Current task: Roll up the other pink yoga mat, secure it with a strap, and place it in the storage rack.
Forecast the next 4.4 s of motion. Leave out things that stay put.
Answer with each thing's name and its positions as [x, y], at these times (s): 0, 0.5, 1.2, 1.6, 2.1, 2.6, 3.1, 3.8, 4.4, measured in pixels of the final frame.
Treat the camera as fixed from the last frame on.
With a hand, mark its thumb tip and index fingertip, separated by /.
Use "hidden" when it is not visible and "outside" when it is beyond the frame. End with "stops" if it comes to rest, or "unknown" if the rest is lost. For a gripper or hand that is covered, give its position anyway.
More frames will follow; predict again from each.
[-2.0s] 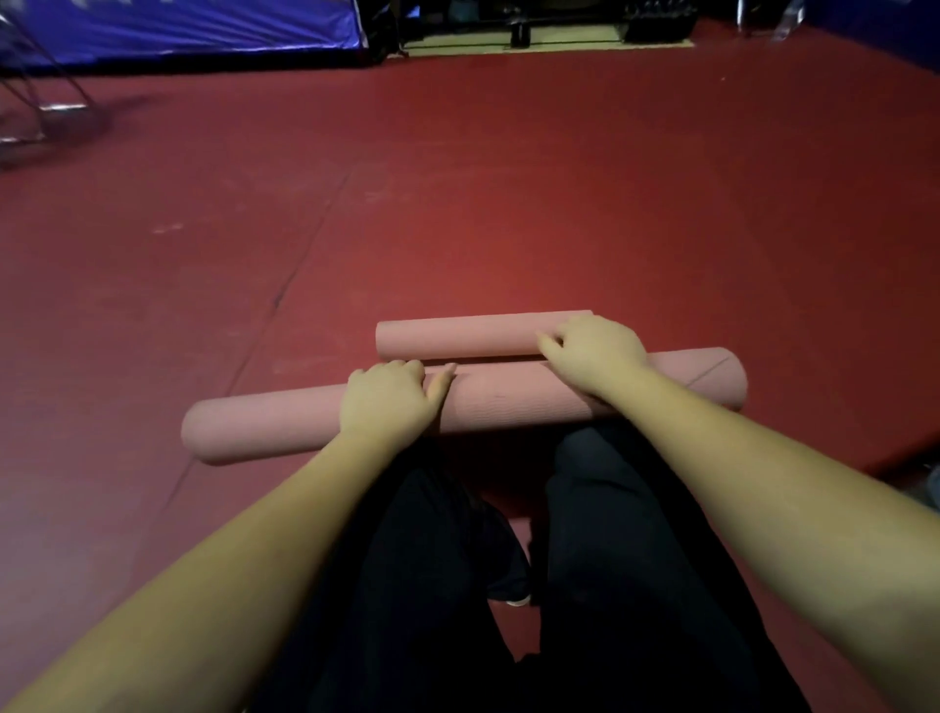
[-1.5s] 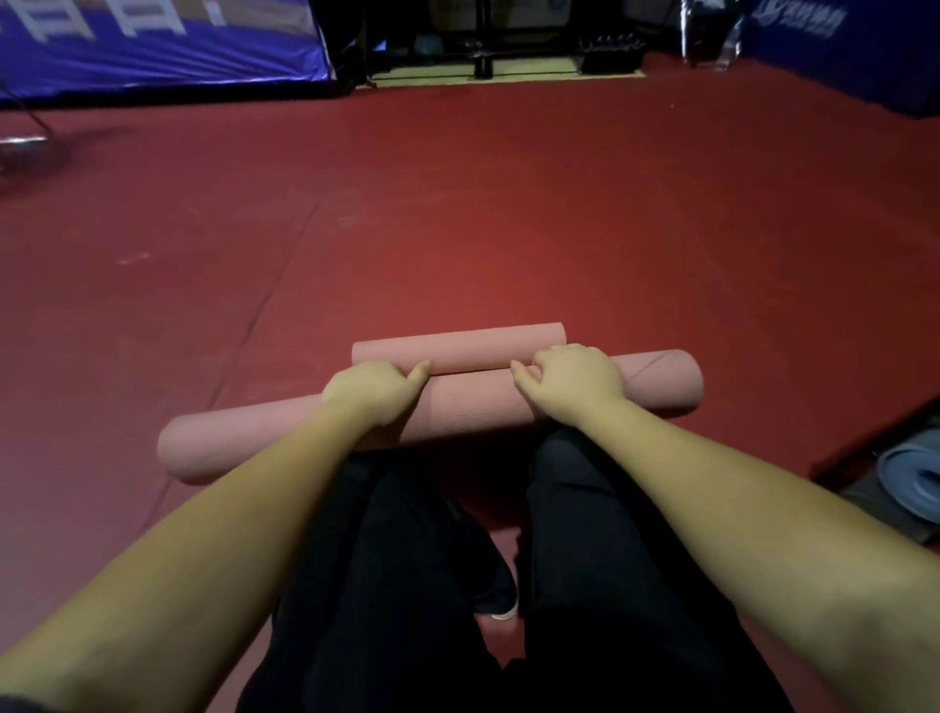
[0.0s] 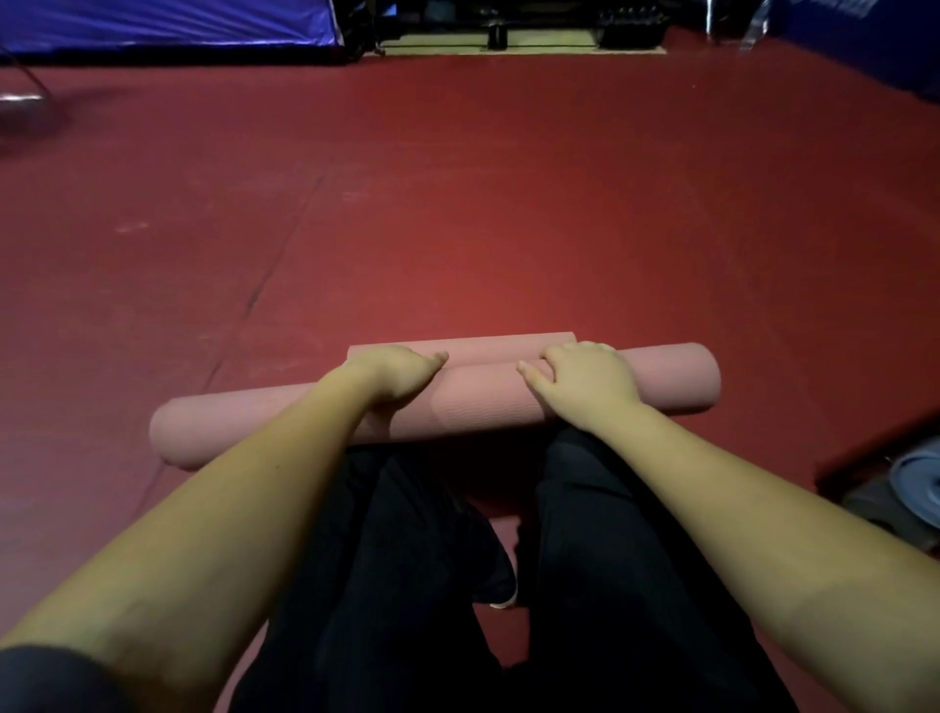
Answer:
left hand: [440, 351]/[405, 360] [430, 354]/[401, 369] [438, 352]/[405, 385] [408, 362]/[385, 392] [424, 358]/[394, 386] [428, 339]/[391, 365] [412, 342]/[390, 361] [439, 351]/[406, 381] [436, 335]/[398, 368]
right hand: [524, 368]/[551, 373] [523, 364]/[552, 378] [530, 348]/[557, 354] [509, 353]/[536, 358] [506, 330]/[530, 355] [522, 351]/[553, 361] [515, 349]/[549, 363] [511, 347]/[542, 362] [515, 345]/[551, 358]

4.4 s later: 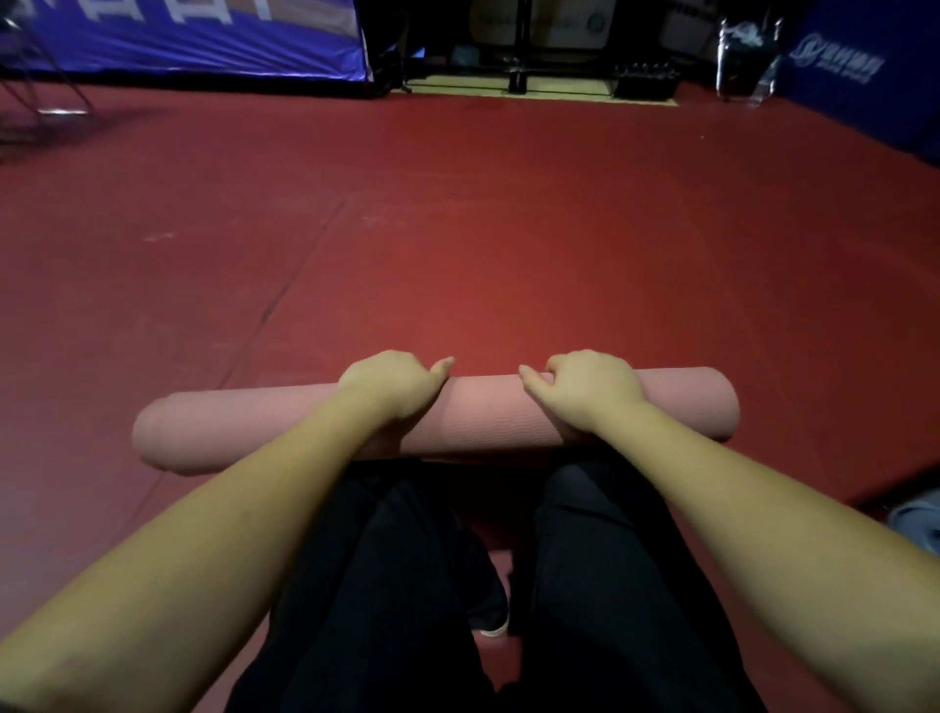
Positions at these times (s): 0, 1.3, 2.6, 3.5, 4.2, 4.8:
left hand: [449, 356]/[410, 384] [452, 364]/[418, 394] [449, 384]/[413, 406] [452, 348]/[423, 358] [453, 387]/[411, 405] [462, 364]/[426, 394]
right hand: [523, 369]/[556, 385] [526, 389]/[547, 389] [503, 366]/[519, 380] [512, 352]/[539, 367] [494, 365]/[516, 378] [511, 381]/[539, 380]

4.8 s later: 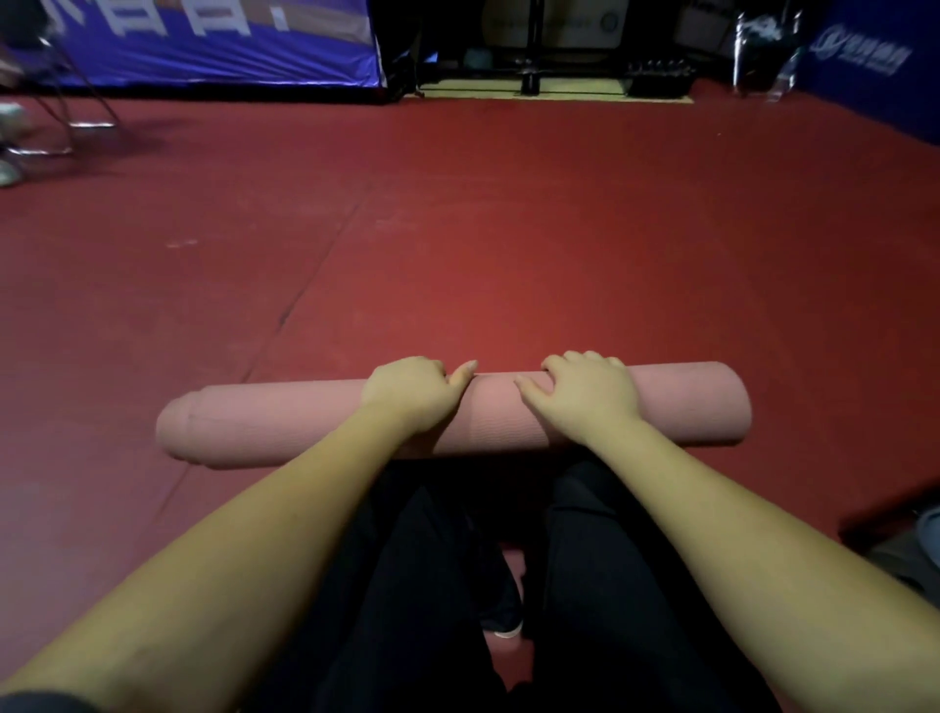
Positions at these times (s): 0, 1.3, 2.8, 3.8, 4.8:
left hand: [473, 363]/[438, 394] [462, 373]/[426, 392] [455, 460]/[469, 359] [457, 349]/[429, 366] [458, 468]/[456, 371]
right hand: [523, 380]/[551, 380] [506, 342]/[526, 360] [526, 353]/[550, 366] [515, 364]/[551, 373] [518, 359]/[544, 365]

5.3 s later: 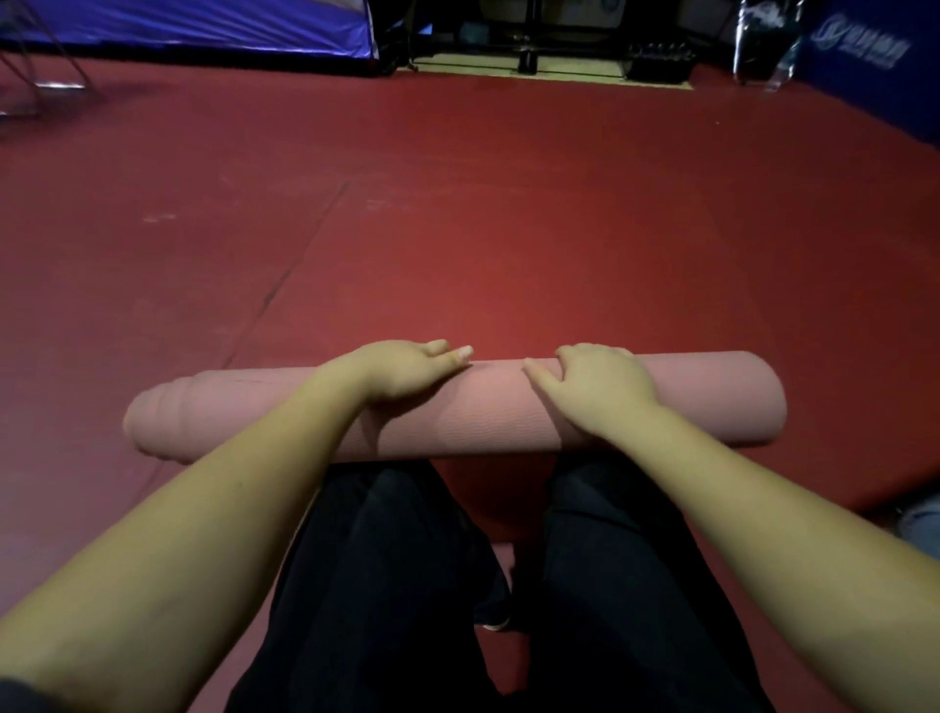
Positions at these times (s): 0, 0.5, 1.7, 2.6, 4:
left hand: [470, 351]/[455, 345] [456, 349]/[435, 344] [463, 476]/[462, 371] [444, 491]/[436, 377] [456, 428]/[465, 364]
right hand: [531, 361]/[563, 365] [519, 354]/[555, 361] [532, 347]/[549, 354] [516, 347]/[552, 364] [518, 359]/[544, 365]

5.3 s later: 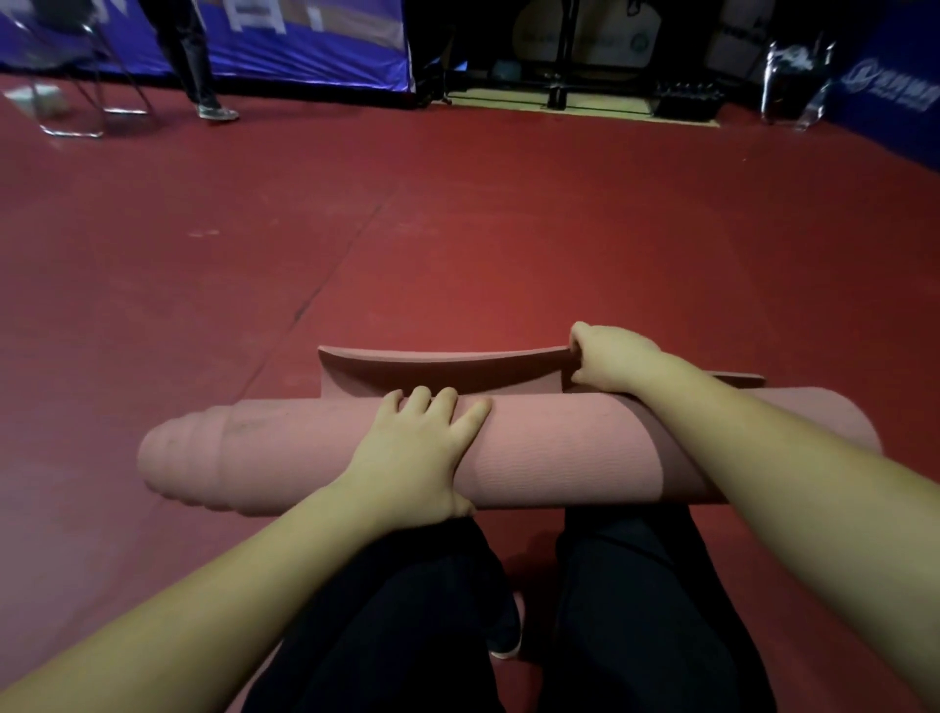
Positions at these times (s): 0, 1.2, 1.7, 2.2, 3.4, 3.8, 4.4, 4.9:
pink yoga mat: [507, 448] [485, 419] [496, 390] [587, 188] [548, 406] [546, 415] [544, 417] [550, 428]
left hand: [469, 511]/[478, 396] [484, 358]/[455, 379] [457, 329]/[435, 362] [513, 186]/[525, 215] [514, 274]/[519, 254] [518, 302]/[522, 293] [516, 317]/[522, 313] [560, 348]/[536, 342]
right hand: [576, 373]/[578, 354] [580, 422]/[574, 436] [567, 408]/[538, 392] [640, 232]/[597, 227] [591, 293]/[570, 295] [586, 319]/[569, 317] [573, 327]/[570, 318] [592, 343]/[579, 343]

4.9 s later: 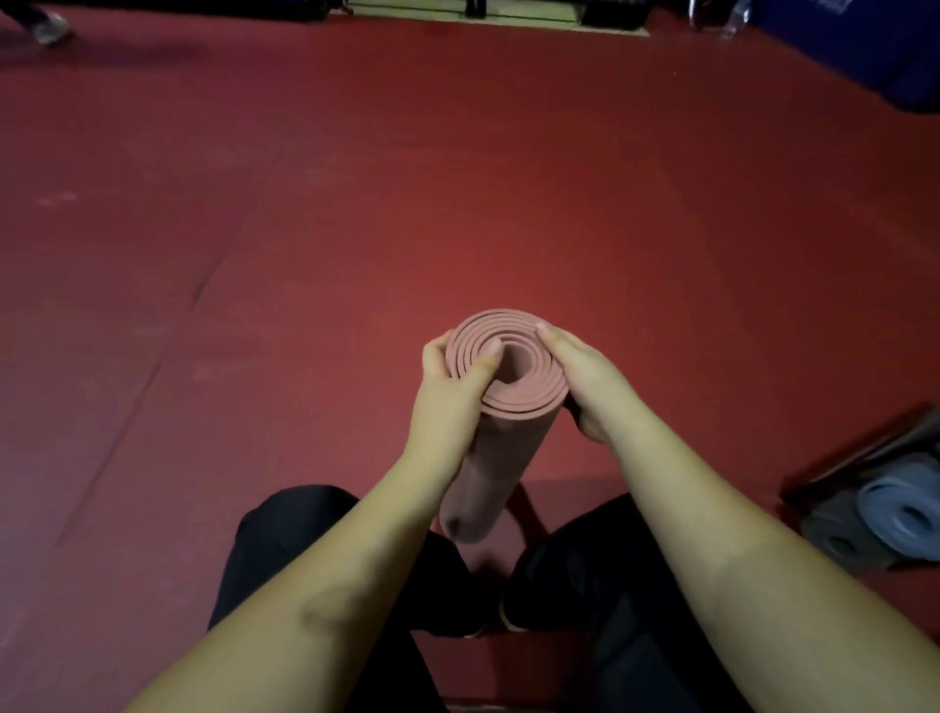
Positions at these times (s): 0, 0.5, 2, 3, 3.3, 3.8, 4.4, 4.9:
pink yoga mat: [492, 438] [574, 405] [718, 528] [570, 472] [539, 457] [513, 435] [517, 427] [514, 414]
black elastic strap: hidden hidden [763, 684] [583, 336] [553, 328] [535, 345] [568, 351] [511, 350]
left hand: [494, 346]/[466, 336] [636, 347]/[608, 308] [788, 519]/[771, 500] [584, 401]/[567, 314] [547, 375]/[555, 324] [517, 328]/[509, 299] [514, 326]/[514, 310] [439, 290]/[470, 304]
right hand: [532, 328]/[517, 327] [634, 348]/[632, 335] [757, 673]/[749, 685] [595, 338]/[581, 335] [571, 326]/[562, 319] [542, 399]/[574, 407] [605, 398]/[589, 406] [524, 412]/[578, 359]

